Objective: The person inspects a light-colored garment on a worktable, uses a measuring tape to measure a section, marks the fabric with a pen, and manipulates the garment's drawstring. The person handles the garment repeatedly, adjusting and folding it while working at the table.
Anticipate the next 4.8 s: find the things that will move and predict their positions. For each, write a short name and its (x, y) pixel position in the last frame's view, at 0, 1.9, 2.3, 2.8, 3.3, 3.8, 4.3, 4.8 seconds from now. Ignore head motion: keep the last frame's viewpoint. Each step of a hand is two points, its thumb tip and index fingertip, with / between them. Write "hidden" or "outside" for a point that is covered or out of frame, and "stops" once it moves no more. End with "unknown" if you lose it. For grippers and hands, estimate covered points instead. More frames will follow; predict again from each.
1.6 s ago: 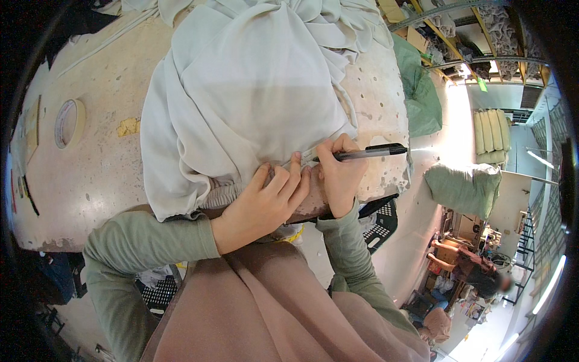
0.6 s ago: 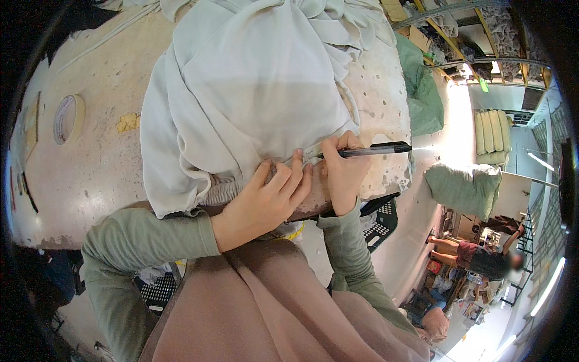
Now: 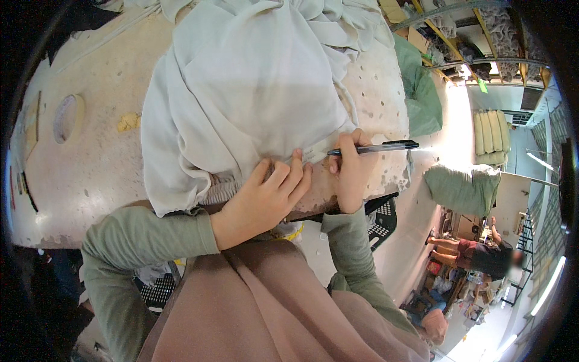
black pen: (373, 148) (366, 147) (370, 144) (370, 144) (371, 144) (382, 155) (331, 150) (50, 120)
light grey garment: (249, 104) (249, 104) (249, 102) (248, 103) (248, 104) (249, 101) (241, 90) (237, 86)
left hand: (289, 193)/(302, 166) (289, 201)/(313, 164) (289, 198)/(313, 162) (288, 199)/(313, 163) (287, 197)/(313, 163) (289, 200)/(313, 163) (307, 198)/(335, 190) (83, 125)/(77, 105)
right hand: (336, 133)/(343, 153) (329, 134)/(336, 152) (332, 133)/(339, 149) (334, 130)/(336, 148) (336, 130)/(337, 148) (352, 131)/(346, 142) (332, 138)/(340, 113) (301, 64)/(361, 38)

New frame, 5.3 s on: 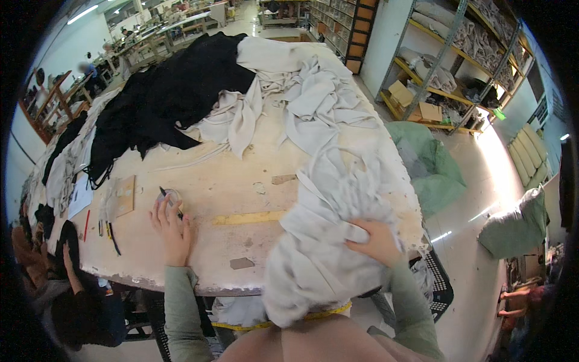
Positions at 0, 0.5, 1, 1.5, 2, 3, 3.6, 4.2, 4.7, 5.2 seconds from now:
light grey garment: (326, 240) (430, 262) (423, 278) stops
light grey garment with drawstrings: (318, 104) (333, 116) (315, 127) (287, 173) (297, 175) (274, 164) (255, 162) (250, 190) (265, 201) (272, 210)
left hand: (188, 217)/(180, 201) (309, 176)/(313, 152) (195, 113)/(208, 98) (252, 148)/(244, 127) (239, 130)/(235, 126) (203, 102)/(213, 105) (323, 202)/(315, 186) (98, 136)/(104, 125) (148, 222)/(154, 215) (160, 257)/(166, 258)
right hand: (350, 245)/(352, 223) (448, 271)/(458, 259) (425, 226)/(443, 208) (321, 213)/(324, 185) (432, 159)/(435, 143) (377, 204)/(376, 193) (323, 221)/(320, 200) (345, 244)/(335, 228) (408, 177)/(407, 168) (359, 189)/(358, 183)

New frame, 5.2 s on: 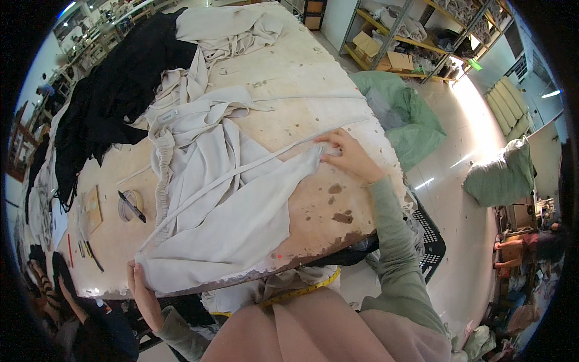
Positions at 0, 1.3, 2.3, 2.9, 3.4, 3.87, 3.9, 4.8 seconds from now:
light grey garment with drawstrings: (222, 195) (231, 189) (232, 214) (245, 203) (231, 211) stops
left hand: (135, 265)/(142, 264) (180, 136)/(177, 127) (203, 304)/(210, 286) (268, 143)/(260, 139) (242, 170)/(231, 168) (244, 177)/(237, 173) (244, 177)/(238, 173) (235, 170)/(226, 168)
right hand: (327, 149)/(325, 142) (269, 113)/(267, 107) (317, 68)/(314, 62) (281, 122)/(277, 115) (246, 157)/(244, 156) (243, 166)/(241, 165) stops

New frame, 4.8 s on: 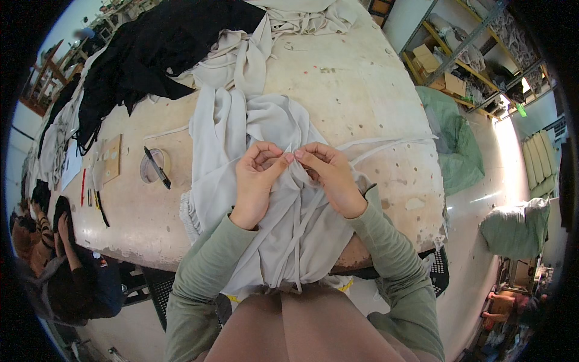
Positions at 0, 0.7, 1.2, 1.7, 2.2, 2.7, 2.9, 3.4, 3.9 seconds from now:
right hand: (300, 153)/(296, 156) (307, 144)/(300, 154) (300, 153)/(298, 154) (299, 153)/(298, 154) (299, 152)/(298, 150) (302, 151)/(299, 154) (304, 149)/(297, 153) (301, 154)/(295, 152) (369, 111)/(363, 106)

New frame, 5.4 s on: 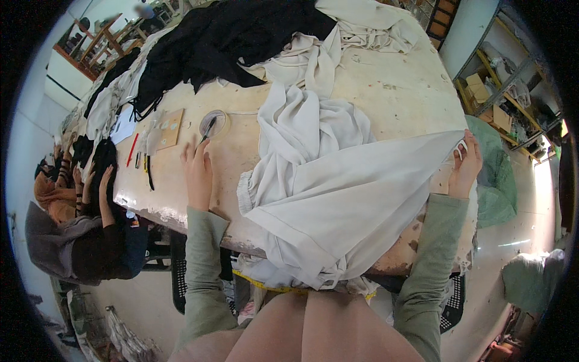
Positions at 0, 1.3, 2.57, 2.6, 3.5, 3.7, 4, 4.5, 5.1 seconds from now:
light grey garment with drawstrings: (326, 195) (325, 184) (323, 195) (322, 196) (321, 187) (322, 188) (323, 188) (312, 191) (303, 184)
left hand: (205, 151)/(204, 139) (311, 177)/(314, 162) (350, 159)/(349, 156) (349, 160)/(349, 157) (353, 163)/(353, 157) (354, 165)/(354, 159) (353, 162)/(353, 160) (336, 146)/(335, 139) (205, 126)/(203, 123)
right hand: (469, 134)/(467, 130) (442, 128)/(437, 125) (364, 158)/(363, 145) (361, 159)/(360, 147) (364, 152)/(358, 151) (359, 156)/(355, 159) (360, 156)/(355, 160) (359, 156)/(360, 158) (361, 151)/(363, 152)

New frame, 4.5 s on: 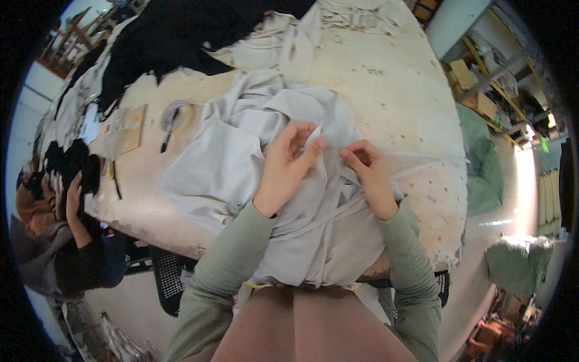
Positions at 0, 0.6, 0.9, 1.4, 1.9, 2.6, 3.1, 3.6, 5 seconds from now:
light grey garment with drawstrings: (289, 195) (280, 183) (287, 189) (305, 198) (302, 201) (276, 185) (277, 183) (271, 180) (278, 173)
black thread snips: (104, 167) (104, 167) (104, 167) (104, 167) (104, 167) (104, 167) (105, 159) (98, 168) (367, 149)
left hand: (316, 143)/(315, 134) (166, 124)/(165, 120) (181, 135)/(178, 126) (325, 157)/(325, 144) (307, 139)/(310, 134) (329, 153)/(335, 141) (111, 164)/(104, 156) (103, 173)/(97, 172) (324, 155)/(324, 151)
right hand: (342, 152)/(344, 154) (344, 146)/(346, 146) (344, 142)/(345, 140) (326, 139)/(329, 139) (312, 131)/(319, 124) (331, 135)/(334, 143) (328, 134)/(340, 146) (328, 134)/(338, 147) (343, 150)/(337, 145)

